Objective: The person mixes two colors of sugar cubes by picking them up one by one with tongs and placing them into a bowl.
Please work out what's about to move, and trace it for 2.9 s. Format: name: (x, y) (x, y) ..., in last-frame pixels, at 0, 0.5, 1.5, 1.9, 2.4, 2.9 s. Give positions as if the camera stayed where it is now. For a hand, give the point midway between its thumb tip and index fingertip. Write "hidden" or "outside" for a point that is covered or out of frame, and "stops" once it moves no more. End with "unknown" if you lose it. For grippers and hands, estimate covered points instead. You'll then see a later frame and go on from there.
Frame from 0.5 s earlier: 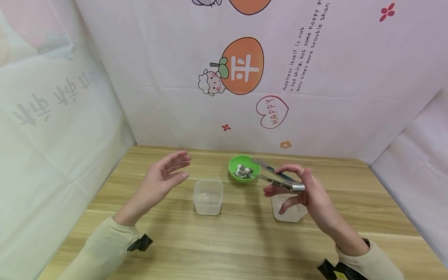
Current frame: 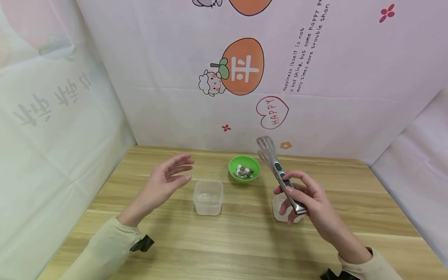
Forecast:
metal tongs with black grips: (280, 174) (286, 175) (327, 187) (335, 195) (335, 207) (333, 209)
right hand: (289, 184) (297, 188) (339, 200) (350, 210) (350, 216) (349, 217)

